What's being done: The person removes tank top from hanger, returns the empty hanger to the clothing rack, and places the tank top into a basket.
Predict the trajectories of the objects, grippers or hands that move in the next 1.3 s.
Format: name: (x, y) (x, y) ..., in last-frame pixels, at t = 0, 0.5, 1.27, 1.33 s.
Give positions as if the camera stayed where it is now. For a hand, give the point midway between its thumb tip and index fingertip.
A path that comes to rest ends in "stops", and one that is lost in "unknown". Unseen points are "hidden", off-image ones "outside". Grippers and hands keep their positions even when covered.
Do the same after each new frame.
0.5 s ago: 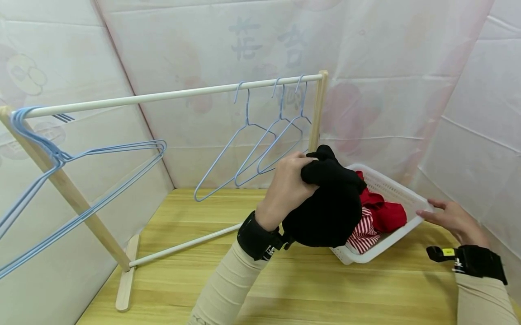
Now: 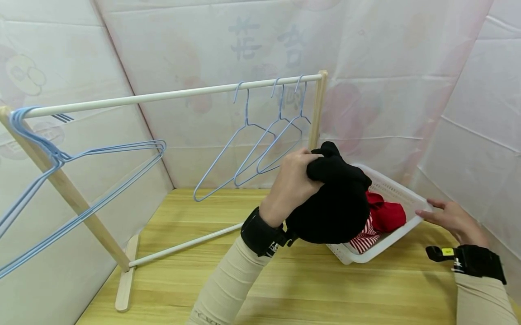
black tank top: (331, 197) (340, 193) (352, 189) (352, 188)
left hand: (331, 171) (339, 166) (352, 163) (353, 163)

